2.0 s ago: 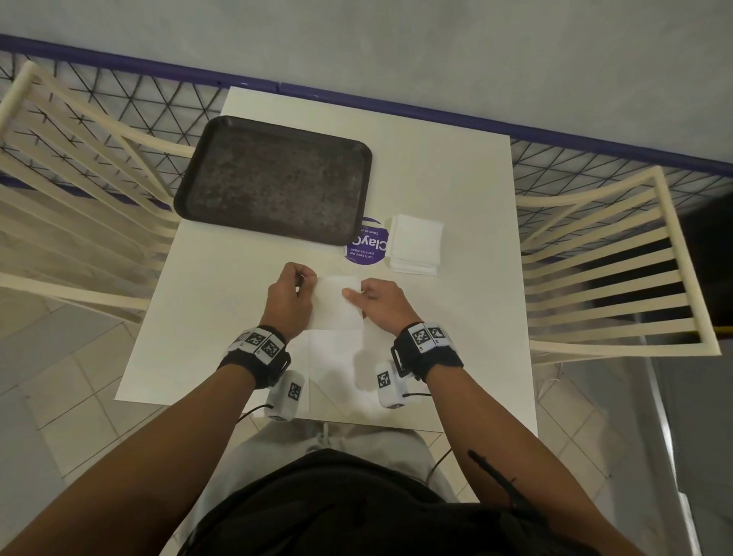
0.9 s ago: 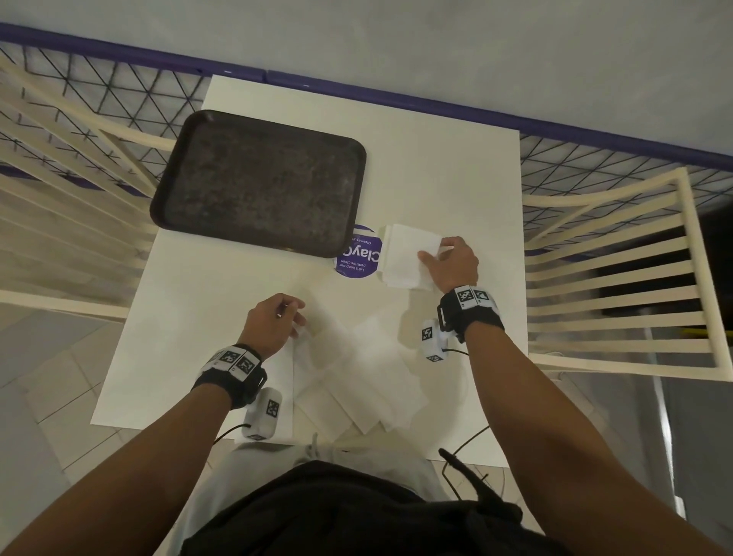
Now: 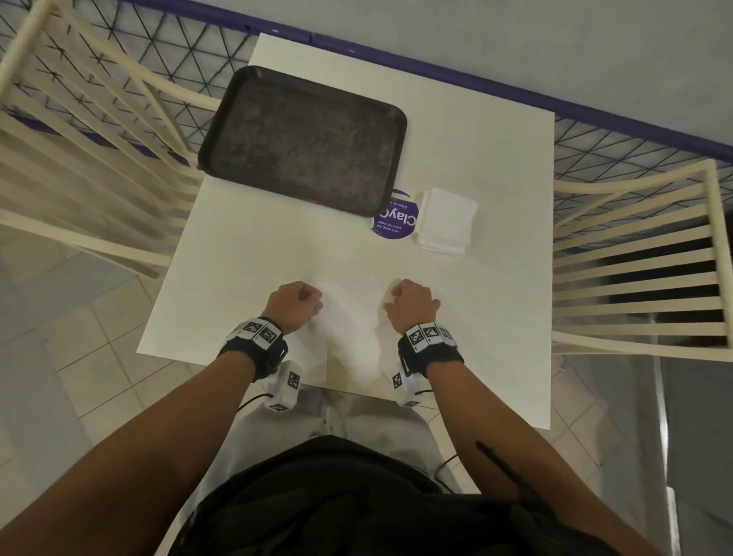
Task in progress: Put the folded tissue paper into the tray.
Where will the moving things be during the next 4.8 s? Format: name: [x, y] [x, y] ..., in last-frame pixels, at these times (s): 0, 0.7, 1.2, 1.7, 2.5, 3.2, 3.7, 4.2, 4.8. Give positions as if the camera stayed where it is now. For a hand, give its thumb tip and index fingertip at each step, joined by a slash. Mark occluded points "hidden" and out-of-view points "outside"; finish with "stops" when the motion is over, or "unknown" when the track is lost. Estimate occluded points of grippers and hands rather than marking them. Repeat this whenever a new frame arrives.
white tissue paper: [364, 329] [356, 273] [355, 259] [359, 278] [347, 278] [352, 266] [412, 227] [446, 220] [447, 217]
left hand: [316, 297]/[321, 299] [350, 275]/[349, 276] [335, 256]/[337, 256] [322, 264]/[341, 258] [342, 251]/[341, 256] [328, 234]/[332, 237] [346, 248]/[352, 249] [336, 275]/[344, 279] [326, 272]/[336, 274]
right hand: [388, 302]/[393, 294] [376, 257]/[381, 257] [372, 257]/[381, 255] [392, 257]/[377, 250] [352, 250]/[356, 251] [370, 249]/[375, 250] [432, 230]/[439, 234] [466, 217]/[469, 222] [452, 232]/[453, 226]

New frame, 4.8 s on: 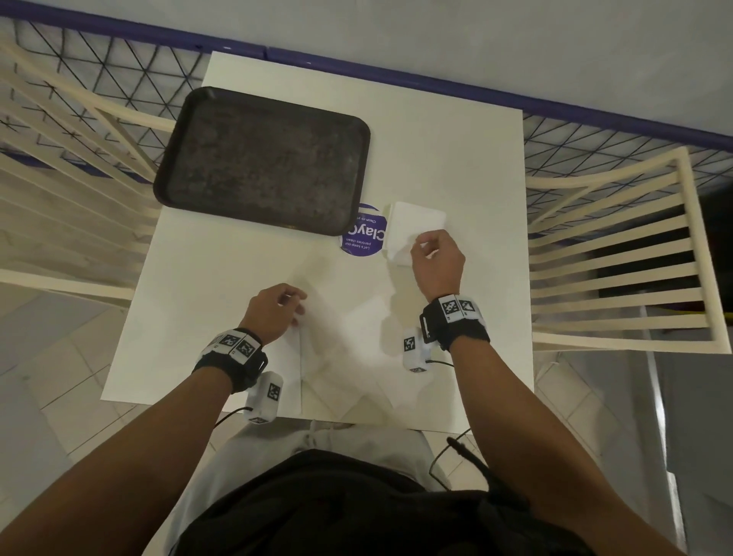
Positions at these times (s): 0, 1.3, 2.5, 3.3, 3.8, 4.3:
white tissue paper: [366, 338] [285, 321] [340, 328] [338, 329] [335, 321] [344, 299]
left hand: [293, 299]/[304, 300] [264, 298]/[267, 308] [306, 313]/[326, 303] [325, 296]/[325, 298] [310, 287]/[315, 289] [315, 270]/[319, 267]
right hand: [419, 248]/[419, 242] [305, 307]/[311, 310] [381, 309]/[361, 307] [347, 298]/[348, 302] [367, 294]/[359, 297] [361, 298]/[366, 299]

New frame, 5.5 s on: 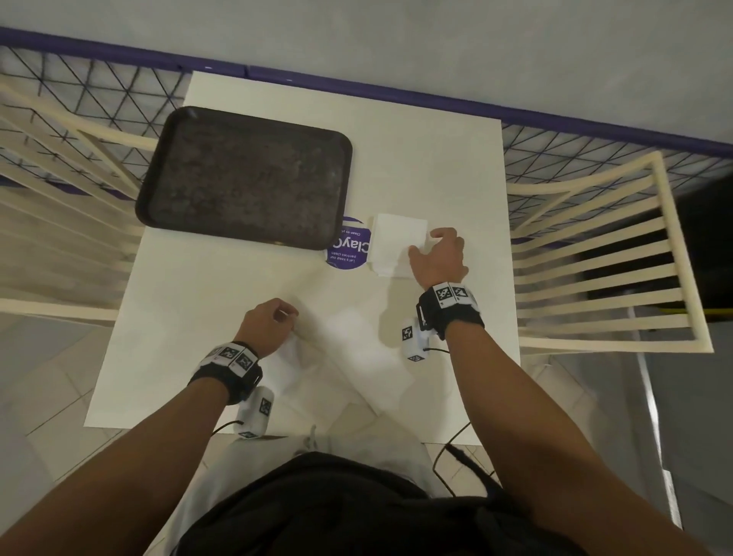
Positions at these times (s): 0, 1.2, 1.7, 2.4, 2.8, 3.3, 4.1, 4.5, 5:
white tissue paper: hidden [294, 363] [295, 348] [306, 297] [307, 293] [309, 320] [302, 322] [301, 316] [313, 298]
left hand: [292, 316]/[296, 316] [265, 337]/[268, 339] [252, 323]/[265, 313] [288, 295]/[290, 298] [283, 295]/[288, 292] [277, 303]/[291, 300] [291, 293]/[294, 295] [278, 285]/[283, 288] [283, 277]/[285, 274]
right hand: [415, 248]/[433, 237] [300, 337]/[298, 321] [305, 318]/[311, 318] [316, 292]/[331, 298] [329, 296]/[336, 292] [346, 298]/[326, 296] [305, 294]/[308, 295] [328, 292]/[326, 293] [336, 290]/[344, 292]

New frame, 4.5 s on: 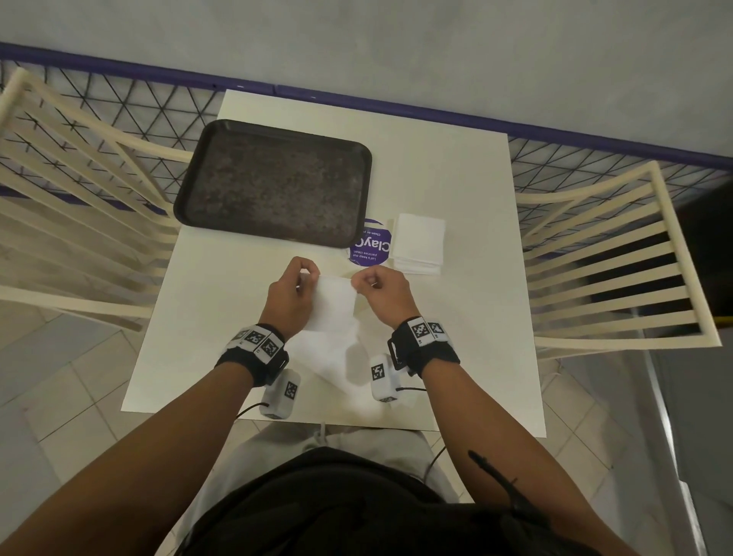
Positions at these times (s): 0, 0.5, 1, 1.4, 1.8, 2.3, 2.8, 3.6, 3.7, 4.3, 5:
white tissue paper: [331, 304] [342, 288] [417, 236] stops
white tissue paper: hidden hidden [391, 323] [391, 323] [391, 323] [391, 323] [363, 310] [349, 284] [349, 284] [351, 289] [347, 307]
left hand: [312, 274]/[316, 277] [315, 266]/[316, 265] [319, 303]/[326, 308] [315, 303]/[323, 308] [321, 299]/[330, 303] [337, 321]/[342, 323] [362, 312]/[358, 311] [325, 290]/[330, 285] [325, 289]/[328, 285] [318, 280]/[331, 284] [327, 283]/[329, 285]
right hand: [356, 281]/[354, 282] [363, 280]/[370, 283] [433, 232]/[436, 234] [430, 235]/[442, 234] [419, 264]/[420, 259] [393, 319]/[396, 322] [386, 286]/[392, 288] [369, 290]/[375, 288] [372, 290]/[376, 287] [384, 285]/[372, 285] [369, 291]/[367, 276]

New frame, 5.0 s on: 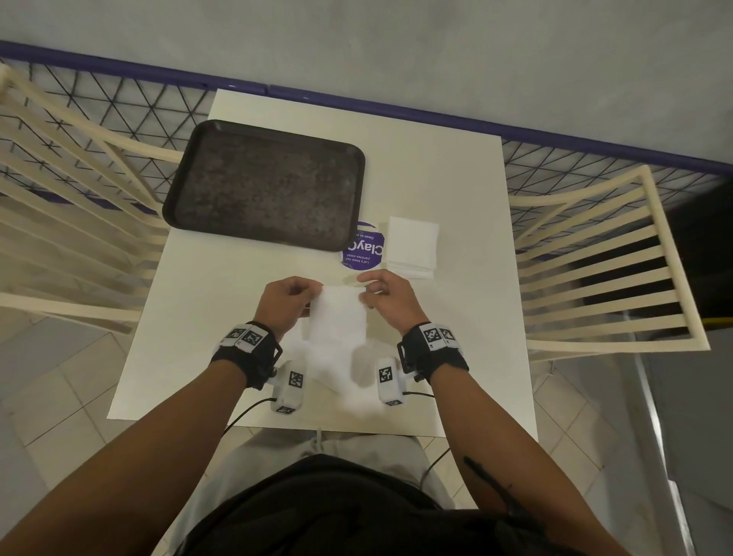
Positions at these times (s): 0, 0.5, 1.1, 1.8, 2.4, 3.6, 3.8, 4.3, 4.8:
white tissue paper: [338, 314] [333, 314] [333, 314] [335, 299] [413, 238] stops
white tissue paper: hidden hidden hidden hidden hidden [311, 353] [306, 350] [309, 308] [318, 303]
left hand: [318, 288]/[320, 290] [321, 287]/[322, 291] [311, 284]/[315, 286] [318, 278]/[313, 294] [311, 294]/[318, 305] [285, 339]/[291, 339] [285, 341]/[288, 340] [296, 303]/[296, 319] [301, 302]/[305, 307]
right hand: [361, 296]/[359, 281] [341, 289]/[347, 292] [358, 287]/[352, 290] [348, 300]/[361, 308] [428, 241]/[434, 247] [313, 324]/[323, 318] [318, 327]/[319, 329] [330, 295]/[337, 295] [338, 303]/[348, 296]

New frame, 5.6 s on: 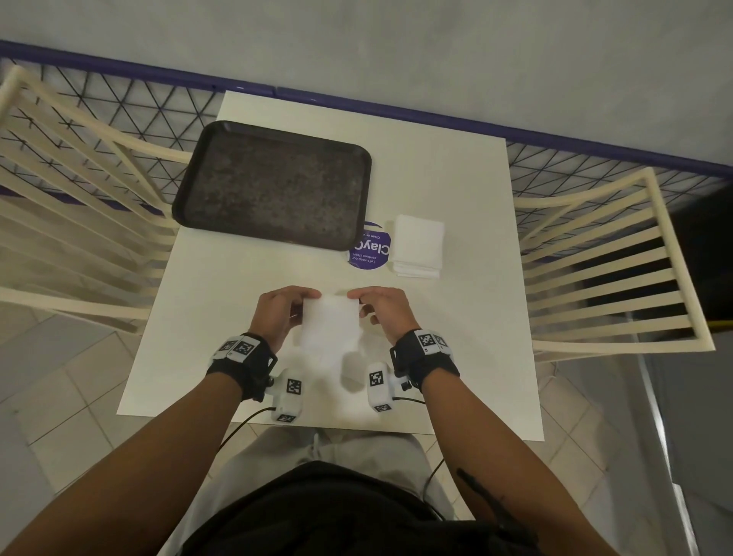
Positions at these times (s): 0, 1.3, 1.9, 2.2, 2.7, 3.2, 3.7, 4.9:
white tissue paper: [331, 323] [325, 314] [327, 300] [325, 291] [387, 241] [418, 242] stops
white tissue paper: hidden hidden hidden hidden [372, 345] [372, 345] [372, 345] [350, 297]
left hand: [302, 304]/[318, 299] [303, 288]/[305, 291] [313, 288]/[306, 300] [310, 281]/[308, 290] [321, 292]/[329, 299] [326, 307]/[333, 313] [326, 307]/[330, 313] [338, 296]/[328, 289]
right hand: [365, 301]/[349, 297] [350, 286]/[348, 289] [348, 281]/[353, 283] [343, 304]/[347, 307] [405, 256]/[408, 260] [430, 248]/[436, 250] [411, 254]/[415, 252] [367, 272]/[372, 277]

